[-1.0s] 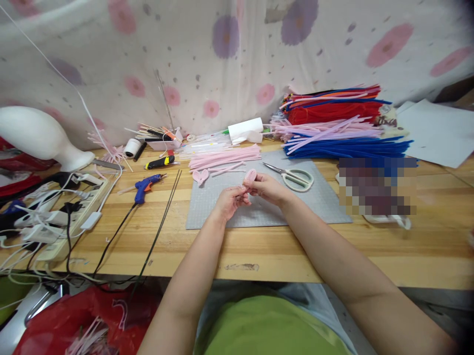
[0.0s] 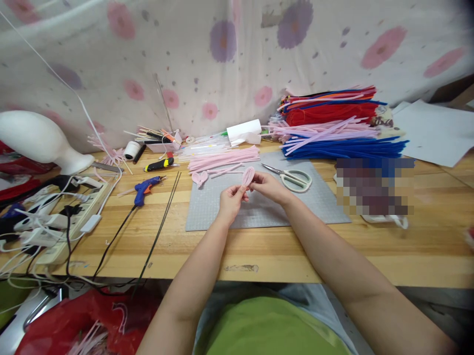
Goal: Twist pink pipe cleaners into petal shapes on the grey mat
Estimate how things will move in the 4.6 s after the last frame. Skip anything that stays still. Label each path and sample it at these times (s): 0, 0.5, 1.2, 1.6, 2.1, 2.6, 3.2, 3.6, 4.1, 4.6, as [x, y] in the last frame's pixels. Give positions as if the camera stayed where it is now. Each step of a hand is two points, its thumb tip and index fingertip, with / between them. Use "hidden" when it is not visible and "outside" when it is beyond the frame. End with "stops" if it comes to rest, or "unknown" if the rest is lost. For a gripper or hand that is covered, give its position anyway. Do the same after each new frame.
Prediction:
pink pipe cleaner petal: [248, 177] [244, 175] [238, 175] [244, 175] [247, 177] [248, 181] [248, 181] [248, 182] [240, 175] [238, 174]
left hand: [247, 185]/[249, 189] [241, 183]/[243, 187] [237, 182]/[240, 183] [243, 184]/[244, 189] [246, 186]/[248, 189] [249, 189]/[251, 192] [245, 187]/[248, 190] [247, 188]/[249, 191] [240, 182]/[243, 186] [236, 184]/[240, 187]
right hand: [248, 186]/[245, 184] [243, 182]/[243, 185] [241, 184]/[242, 183] [241, 183]/[239, 186] [243, 182]/[243, 184] [249, 172]/[251, 177] [248, 178]/[247, 180] [247, 173]/[247, 179] [244, 180]/[242, 180] [240, 185]/[240, 187]

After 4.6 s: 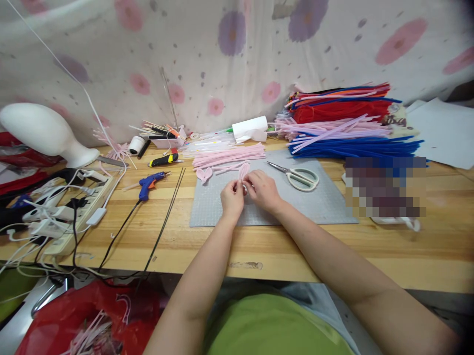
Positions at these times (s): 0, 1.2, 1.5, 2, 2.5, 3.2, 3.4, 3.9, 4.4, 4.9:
pink pipe cleaner petal: [244, 172] [249, 185] [250, 177] [253, 176] [251, 177] [238, 172] stops
left hand: [241, 181]/[245, 185] [250, 188]/[253, 195] [246, 185]/[250, 190] [246, 183]/[248, 184] [245, 183]/[245, 186] [241, 180]/[241, 182] [241, 178]/[241, 180] [243, 179]/[241, 180] [246, 182]/[246, 180] [242, 179]/[244, 178]
right hand: [245, 182]/[245, 184] [247, 183]/[249, 184] [250, 173]/[252, 172] [247, 176]/[248, 178] [246, 177]/[247, 181] [242, 178]/[244, 182] [243, 178]/[245, 181] [244, 178]/[246, 183] [246, 183]/[247, 186] [240, 182]/[241, 185]

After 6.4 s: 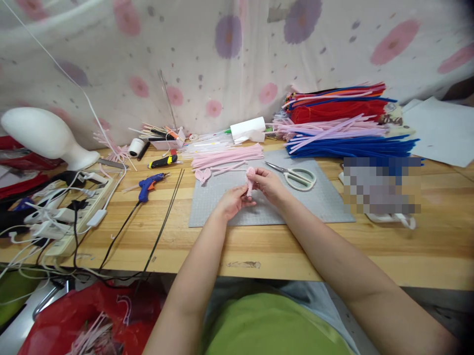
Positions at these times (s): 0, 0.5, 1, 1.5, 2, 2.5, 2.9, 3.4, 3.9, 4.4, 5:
pink pipe cleaner petal: [250, 179] [245, 184] [247, 188] [241, 188] [238, 184] [236, 184] [237, 182] [238, 179] stops
left hand: [249, 184]/[251, 188] [243, 182]/[243, 184] [246, 183]/[244, 188] [241, 183]/[240, 183] [237, 179]/[236, 183] [233, 177]/[233, 182] [239, 181]/[237, 181] [239, 181]/[237, 180] [237, 181]/[238, 183] [236, 181]/[237, 183] [239, 179]/[240, 183]
right hand: [247, 175]/[250, 180] [244, 177]/[246, 182] [243, 179]/[246, 185] [240, 187]/[243, 188] [238, 188]/[239, 189] [235, 188]/[238, 192] [239, 184]/[242, 189] [239, 183]/[240, 188] stops

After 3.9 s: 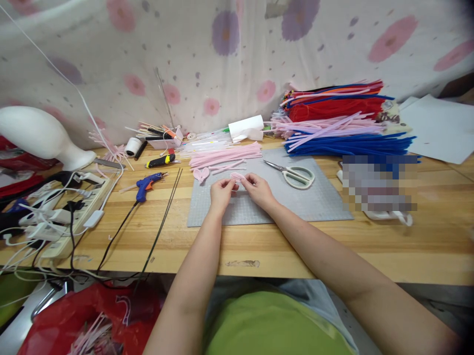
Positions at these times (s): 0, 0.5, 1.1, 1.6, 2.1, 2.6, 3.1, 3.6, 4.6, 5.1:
left hand: [235, 180]/[237, 182] [234, 180]/[236, 182] [238, 178]/[239, 182] [239, 180]/[238, 187] [238, 177]/[237, 176] [238, 178]/[237, 181] [239, 176]/[240, 178] [238, 178]/[239, 181] [241, 172]/[239, 171] [239, 172]/[240, 173]

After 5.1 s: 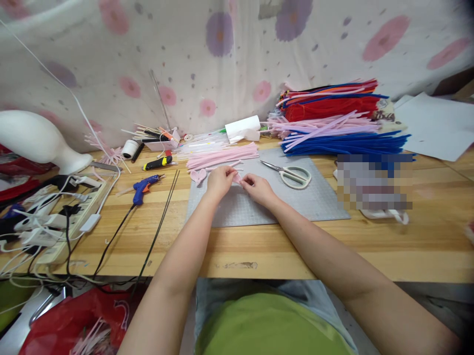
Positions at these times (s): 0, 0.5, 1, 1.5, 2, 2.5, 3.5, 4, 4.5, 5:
pink pipe cleaner petal: [237, 178] [238, 178] [237, 180] [235, 182] [240, 185] [238, 189] [241, 180] stops
left hand: [236, 173]/[237, 174] [241, 175]/[239, 179] [235, 178]/[236, 179] [233, 178]/[234, 178] [238, 181]/[238, 183] [236, 179]/[236, 179] [243, 182]/[241, 186] [243, 183]/[241, 187] [237, 179]/[236, 182] [238, 181]/[238, 184]

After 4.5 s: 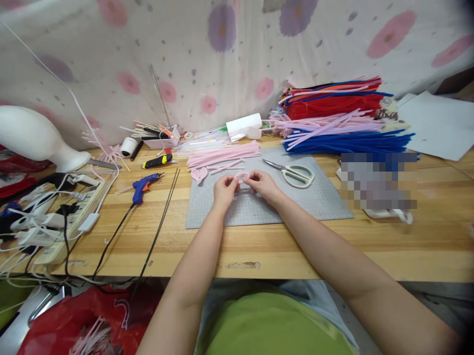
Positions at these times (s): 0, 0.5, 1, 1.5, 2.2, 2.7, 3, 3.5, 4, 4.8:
pink pipe cleaner petal: [242, 177] [243, 178] [245, 177] [242, 178] [242, 179] [245, 178] [245, 175] [236, 169] [227, 167] [234, 180]
right hand: [243, 179]/[249, 181] [241, 178]/[247, 183] [247, 173]/[246, 177] [246, 175]/[246, 181] [246, 175]/[246, 181] [244, 174]/[242, 179] [243, 173]/[242, 179] [251, 164]/[245, 171] [245, 171]/[242, 176] [235, 181]/[242, 192]

